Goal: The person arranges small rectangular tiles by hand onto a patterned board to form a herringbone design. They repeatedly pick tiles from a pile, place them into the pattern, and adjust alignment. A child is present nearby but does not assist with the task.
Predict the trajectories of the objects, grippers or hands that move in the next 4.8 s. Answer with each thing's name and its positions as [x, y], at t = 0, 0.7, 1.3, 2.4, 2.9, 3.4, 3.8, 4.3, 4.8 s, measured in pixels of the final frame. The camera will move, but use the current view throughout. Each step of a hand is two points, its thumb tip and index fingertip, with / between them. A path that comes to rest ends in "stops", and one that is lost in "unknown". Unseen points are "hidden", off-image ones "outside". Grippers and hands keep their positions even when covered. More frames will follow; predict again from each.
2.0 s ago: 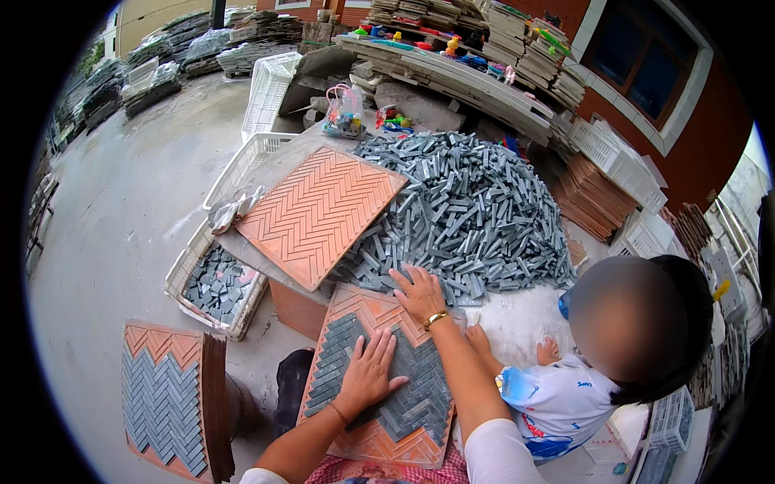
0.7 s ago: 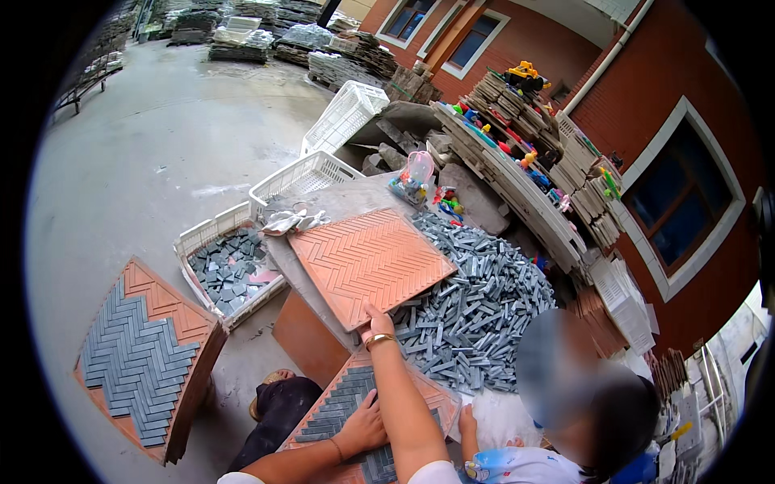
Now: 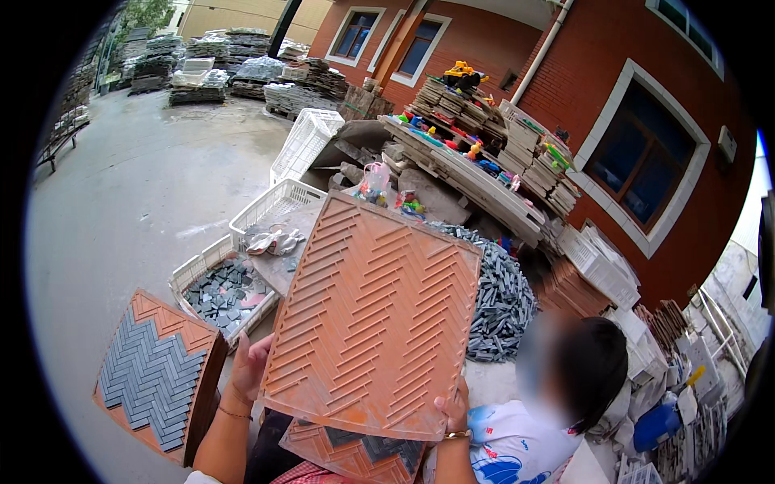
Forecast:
orange herringbone mold board: [373, 317] [385, 333] [394, 343] [335, 418] [369, 408] [367, 408] [364, 422] [372, 424] [371, 418]
left hand: [258, 337]/[298, 333] [291, 366]/[292, 353] [307, 338]/[317, 349] [258, 395]/[261, 385] [317, 371]/[314, 374] [305, 380]/[305, 377] [297, 397]/[302, 389] [291, 415]/[297, 396] [298, 410]/[297, 387]
right hand: [438, 400]/[443, 371] [425, 414]/[423, 397] [436, 446]/[404, 398] [384, 463]/[378, 460] [414, 454]/[408, 461] [404, 459]/[422, 446] [397, 467]/[410, 455] [392, 480]/[419, 462] [397, 469]/[421, 454]

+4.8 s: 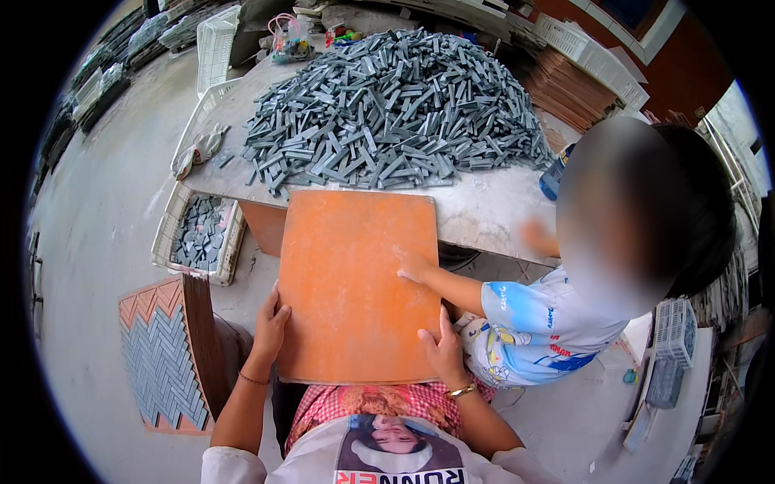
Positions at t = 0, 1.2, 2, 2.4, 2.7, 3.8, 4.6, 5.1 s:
orange herringbone mold board: [358, 287] [361, 284] [362, 280] [361, 279] [346, 263] hidden hidden hidden
left hand: [288, 310]/[280, 284] [280, 323]/[275, 289] [315, 289]/[308, 280] [316, 285]/[306, 282] [292, 269]/[297, 262] [279, 258]/[288, 240] [281, 248]/[285, 218] [321, 293]/[308, 256]
right hand: [419, 336]/[441, 308] [422, 319]/[434, 295] [419, 289]/[415, 280] [418, 285]/[414, 277] [410, 266]/[405, 256] [433, 250]/[426, 233] [438, 259]/[434, 233] [383, 288]/[393, 251]

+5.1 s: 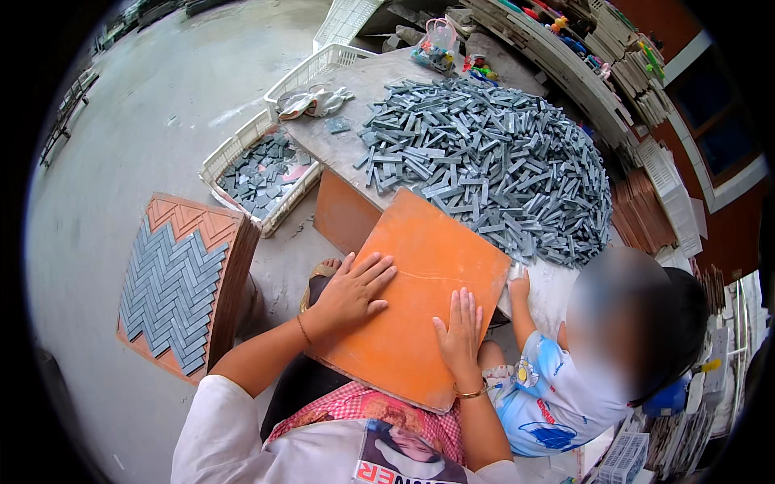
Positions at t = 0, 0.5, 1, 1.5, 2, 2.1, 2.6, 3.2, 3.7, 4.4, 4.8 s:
orange herringbone mold board: [409, 298] [418, 299] [455, 291] [524, 178] [526, 158] [511, 152] [496, 168] stops
left hand: [382, 305]/[389, 266] [323, 360]/[325, 314] [380, 277]/[369, 228] [491, 64]/[467, 94] [425, 159]/[419, 172] [426, 161]/[421, 172] [440, 169]/[439, 146] [387, 305]/[397, 264] [386, 302]/[396, 263] [418, 328]/[429, 288] [430, 320]/[440, 282]
right hand: [435, 324]/[460, 297] [439, 402]/[455, 386] [563, 376]/[563, 353] [624, 231]/[600, 225] [521, 246]/[514, 249] [522, 242]/[516, 247] [530, 224]/[522, 232] [438, 259]/[474, 235] [438, 308]/[470, 283] [473, 352]/[487, 337] [455, 315]/[479, 296]

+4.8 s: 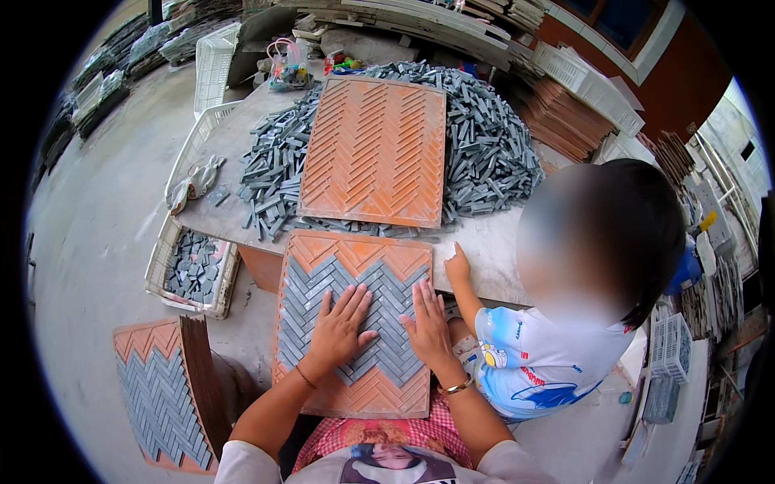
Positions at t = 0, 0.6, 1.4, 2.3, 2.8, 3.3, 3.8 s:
small gray rectangular tile: hidden hidden hidden [380, 272] [398, 345] [392, 348] [392, 343]
left hand: [376, 334]/[368, 295] [378, 334]/[370, 296] [376, 336]/[367, 297] [379, 338]/[371, 298] [381, 338]/[372, 299] [324, 278]/[320, 265] [322, 298]/[320, 289]
right hand: [399, 318]/[414, 288] [394, 292]/[412, 262] [440, 269]/[436, 266] [370, 278]/[383, 263] [406, 330]/[409, 330] [399, 336]/[403, 336] [401, 336]/[404, 335]

